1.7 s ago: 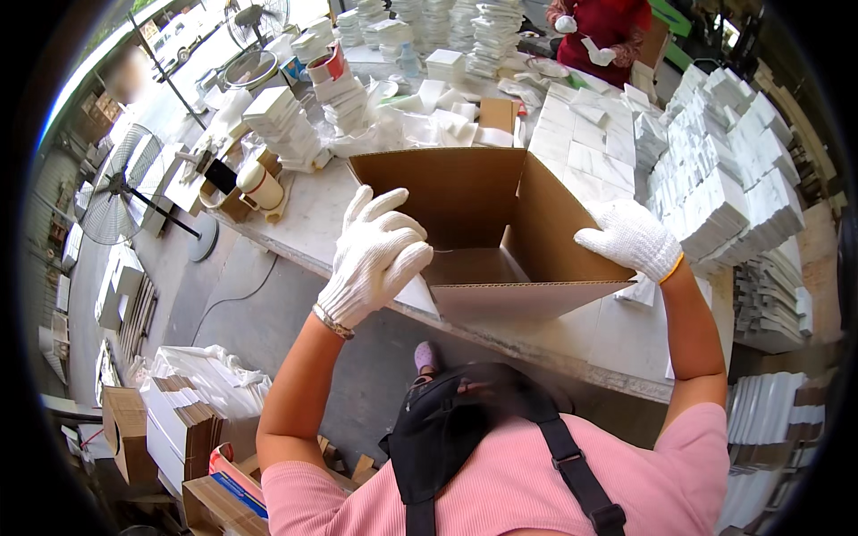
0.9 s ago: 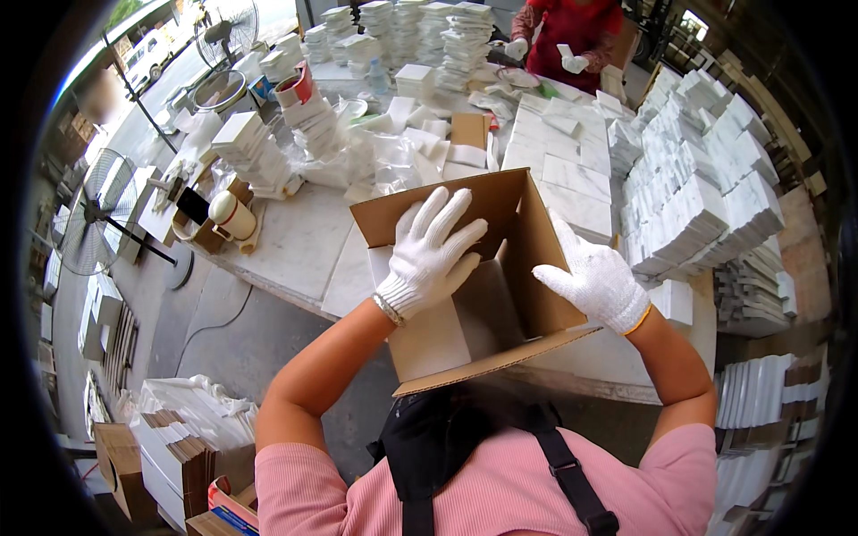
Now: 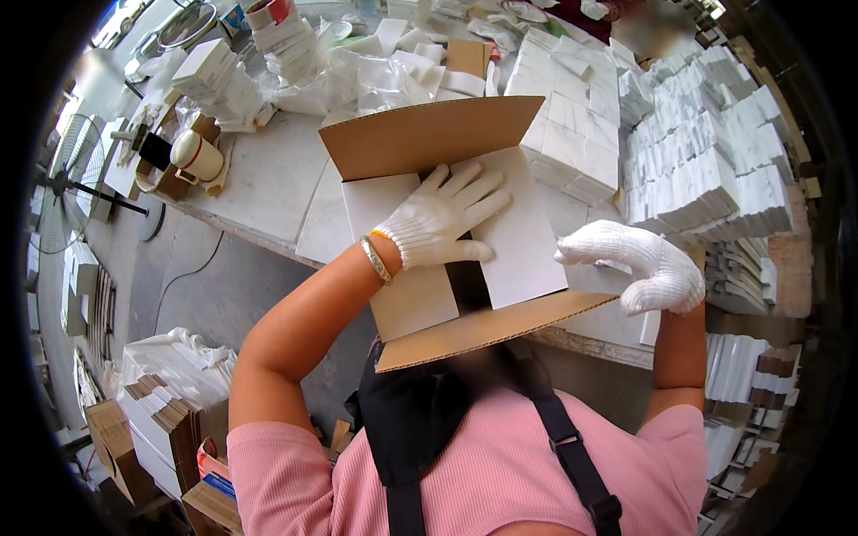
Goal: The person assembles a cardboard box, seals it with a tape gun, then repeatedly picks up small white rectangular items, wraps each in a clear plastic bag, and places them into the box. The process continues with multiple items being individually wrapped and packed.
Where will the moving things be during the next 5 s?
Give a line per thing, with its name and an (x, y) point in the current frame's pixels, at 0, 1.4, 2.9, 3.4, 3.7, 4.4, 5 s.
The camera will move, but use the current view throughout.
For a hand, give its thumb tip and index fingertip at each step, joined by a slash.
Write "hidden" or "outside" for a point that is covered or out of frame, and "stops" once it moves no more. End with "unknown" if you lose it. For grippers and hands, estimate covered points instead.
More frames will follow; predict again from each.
white cardboard box with brown interior: (453, 234) (445, 212) (432, 219) (421, 201) (432, 218) (434, 218) (441, 216)
left hand: (488, 257)/(502, 195) (389, 271)/(340, 216) (348, 233)/(358, 205) (340, 191)/(352, 173) (356, 201)/(335, 162) (361, 198)/(344, 157) (387, 203)/(363, 160)
right hand: (608, 314)/(556, 252) (490, 212)/(495, 156) (503, 180)/(505, 139) (484, 172)/(494, 135) (500, 188)/(506, 149) (513, 93)/(523, 70) (282, 8)/(314, 6)

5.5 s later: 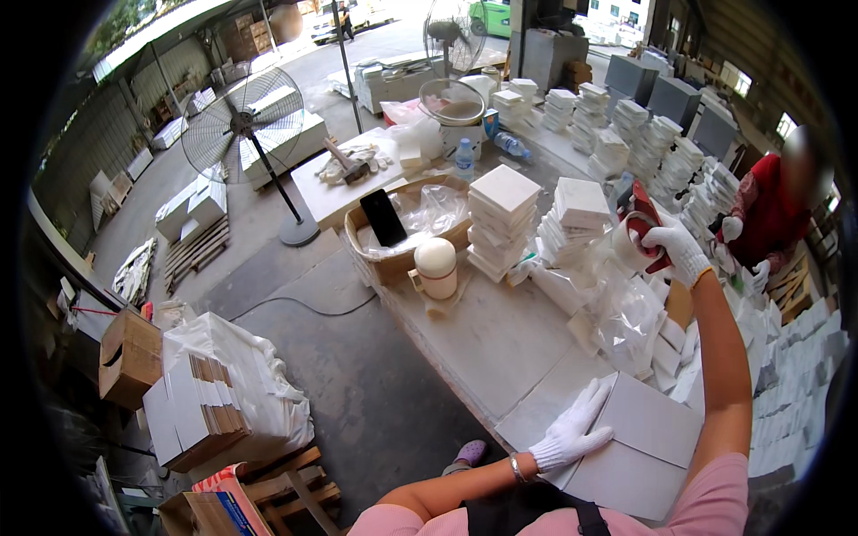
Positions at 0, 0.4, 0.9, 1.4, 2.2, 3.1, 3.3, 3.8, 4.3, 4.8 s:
white cardboard box with brown interior: (630, 445) (615, 437) (613, 436) (614, 440) (614, 448) (614, 448) (614, 448) (607, 446) (615, 446) (630, 445)
red tape gun: (641, 230) (701, 407) (679, 435) (668, 446) (667, 446) (646, 451) (642, 449) stops
left hand: (608, 432)/(602, 383) (598, 424)/(586, 378) (594, 418)/(584, 374) (590, 409)/(578, 367) (647, 428)/(634, 444) (572, 413)/(571, 419) (570, 415)/(574, 415) (558, 425)/(547, 427) (575, 407)/(575, 387) (672, 351)/(664, 341)
right hand: (648, 237)/(636, 221) (708, 421)/(697, 378) (669, 449)/(685, 400) (667, 449)/(675, 418) (665, 452)/(677, 418) (659, 464)/(644, 438) (656, 464)/(638, 436) (655, 463)/(637, 436) (655, 463)/(640, 434) (648, 462)/(638, 434)

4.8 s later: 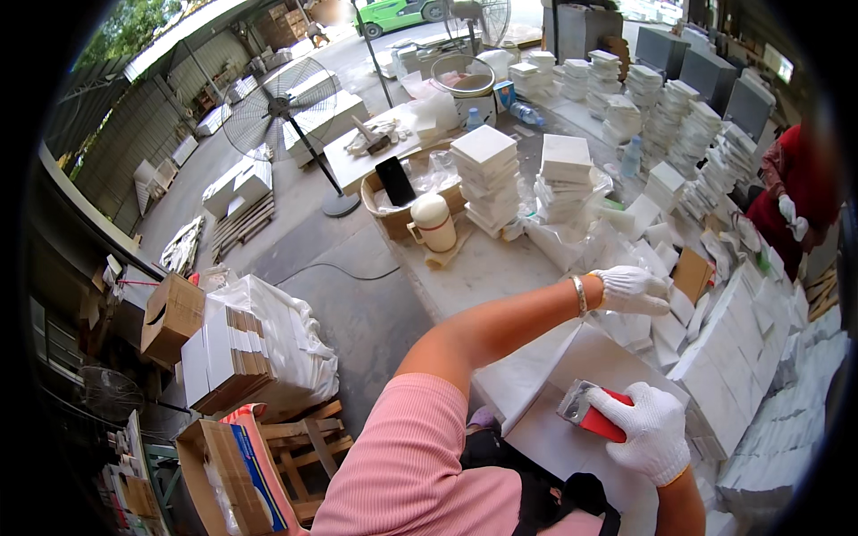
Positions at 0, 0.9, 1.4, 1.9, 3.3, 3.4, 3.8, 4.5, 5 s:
white cardboard box with brown interior: (590, 409) (604, 411) (602, 426) (622, 434) (596, 420) (595, 419) (594, 415) (595, 411) (604, 404)
red tape gun: (594, 410) (646, 429) (714, 472) (674, 468) (670, 480) (668, 480) (674, 478) (672, 469) (681, 478)
left hand: (658, 315)/(656, 306) (666, 399)/(662, 396) (644, 384)/(658, 389) (659, 402)/(689, 384) (649, 466)/(639, 457) (649, 465)/(639, 456) (648, 467)/(639, 457) (651, 462)/(643, 451) (644, 463)/(646, 451)
right hand: (611, 435)/(597, 397) (644, 465)/(629, 429) (701, 503)/(700, 482) (663, 487)/(661, 461) (652, 486)/(670, 449) (652, 486)/(670, 450) (657, 486)/(673, 457) (668, 478)/(676, 460) (681, 483)/(690, 458)

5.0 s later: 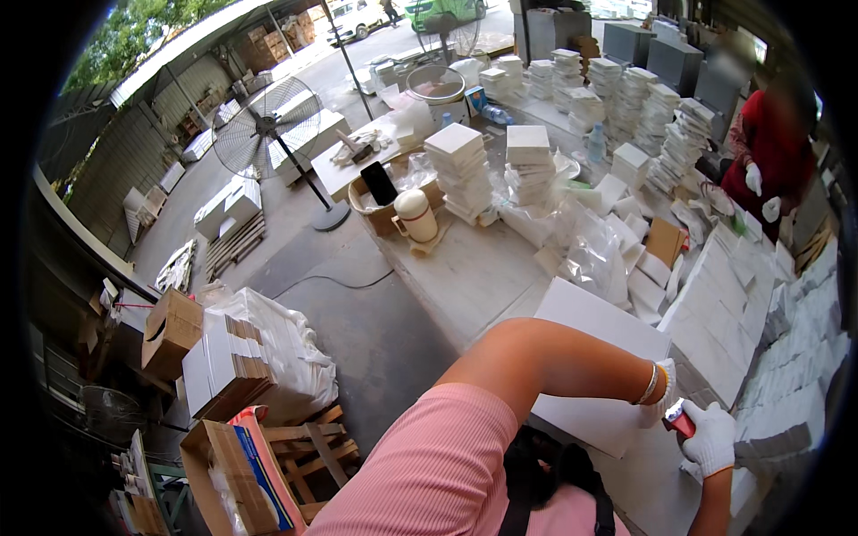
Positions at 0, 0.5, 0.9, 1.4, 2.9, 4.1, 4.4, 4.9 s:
white cardboard box with brown interior: (593, 364) (588, 366) (582, 361) (565, 363) (569, 380) (558, 362) (534, 349) (544, 344)
red tape gun: (681, 421) (738, 383) (594, 170) (537, 132) (524, 131) stops
left hand: (643, 418)/(644, 408) (645, 375)/(655, 355) (574, 361)/(591, 332) (563, 365)/(585, 323) (492, 287)/(510, 273) (456, 338)/(461, 333) (446, 279)/(447, 264) (457, 291)/(446, 277)
right hand: (684, 434)/(689, 406) (739, 393)/(757, 342) (608, 181)/(601, 160) (549, 126)/(557, 121) unknown

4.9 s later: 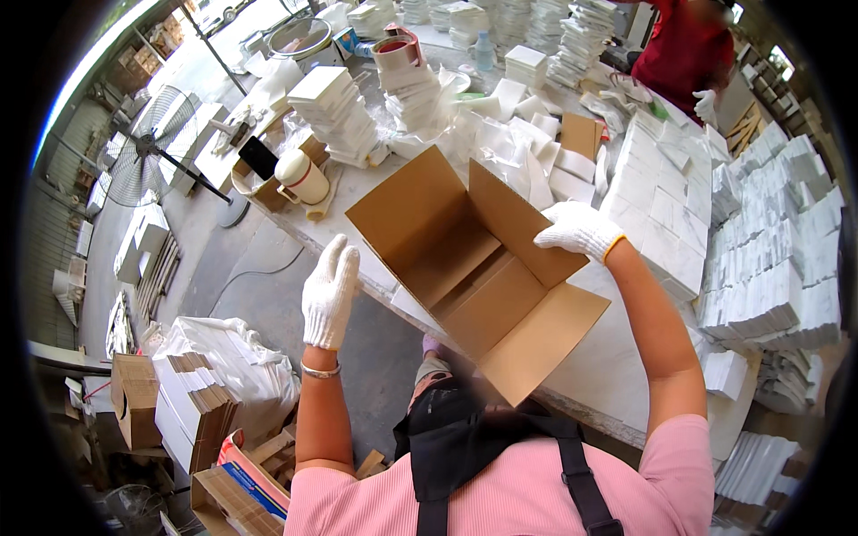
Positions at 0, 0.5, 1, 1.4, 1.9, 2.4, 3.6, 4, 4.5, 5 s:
white cardboard box with brown interior: (476, 275) (443, 273) (413, 257) (364, 221) (356, 217) (359, 210) stops
bunch of clear plastic bags: (507, 154) (507, 154) (507, 154) (507, 154) (507, 154) (487, 145) (552, 228) (557, 236) (544, 241) (543, 253)
left hand: (357, 248)/(344, 235) (352, 293)/(359, 275) (321, 234)/(320, 226) (295, 191)/(296, 179) (282, 190)/(279, 166) (270, 234)/(268, 211) (553, 258)/(527, 239) (549, 251)/(550, 247) (524, 250)/(526, 246) (534, 268)/(536, 266)
right hand: (533, 243)/(549, 238) (541, 261)/(530, 256) (487, 304)/(482, 306) (406, 270)/(406, 283) (486, 154)/(488, 183) (492, 135)/(494, 144) (613, 205)/(597, 209) (612, 212)/(595, 214) (602, 238)/(616, 223) (551, 275)/(554, 269)

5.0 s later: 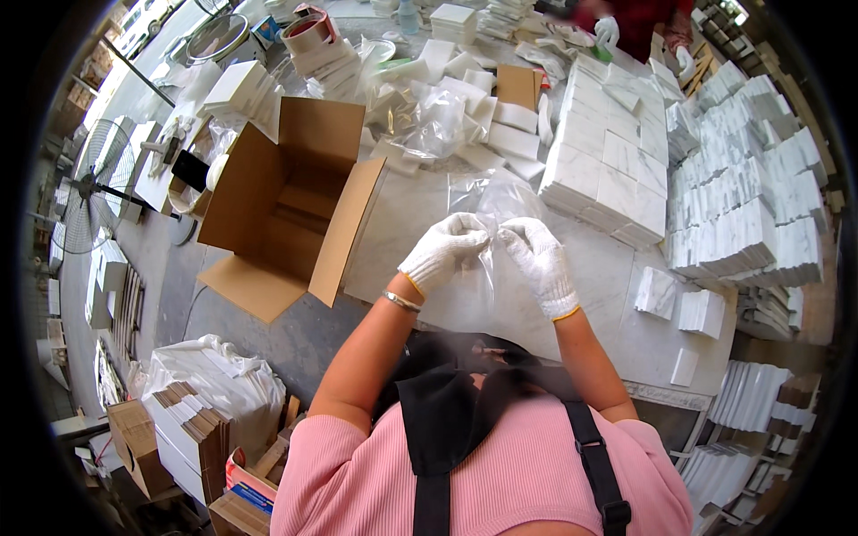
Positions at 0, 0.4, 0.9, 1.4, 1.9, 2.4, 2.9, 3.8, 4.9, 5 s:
bunch of clear plastic bags: (492, 214) (492, 223) (495, 223) (498, 222) (453, 107) (414, 104) (414, 83) (519, 142) stops
single clear plastic bag: hidden hidden (520, 271) (536, 262) (543, 225) (591, 278) (565, 291) (579, 327) (644, 480) (647, 483)
left hand: (485, 231)/(487, 228) (500, 236)/(502, 232) (503, 233)/(509, 241) (489, 217)/(494, 228) (403, 73)/(397, 63) (410, 46)/(413, 47) (431, 33)/(424, 22) (590, 361)/(589, 351) (623, 428)/(636, 422) (623, 432)/(635, 426)
right hand: (503, 236)/(506, 229) (521, 236)/(520, 248) (520, 247)/(518, 251) (565, 224)/(553, 238) (635, 248)/(620, 268) (634, 351)/(622, 347) (621, 362)/(606, 351) (630, 411)/(595, 367) (659, 525)/(672, 525) (657, 530)/(672, 530)

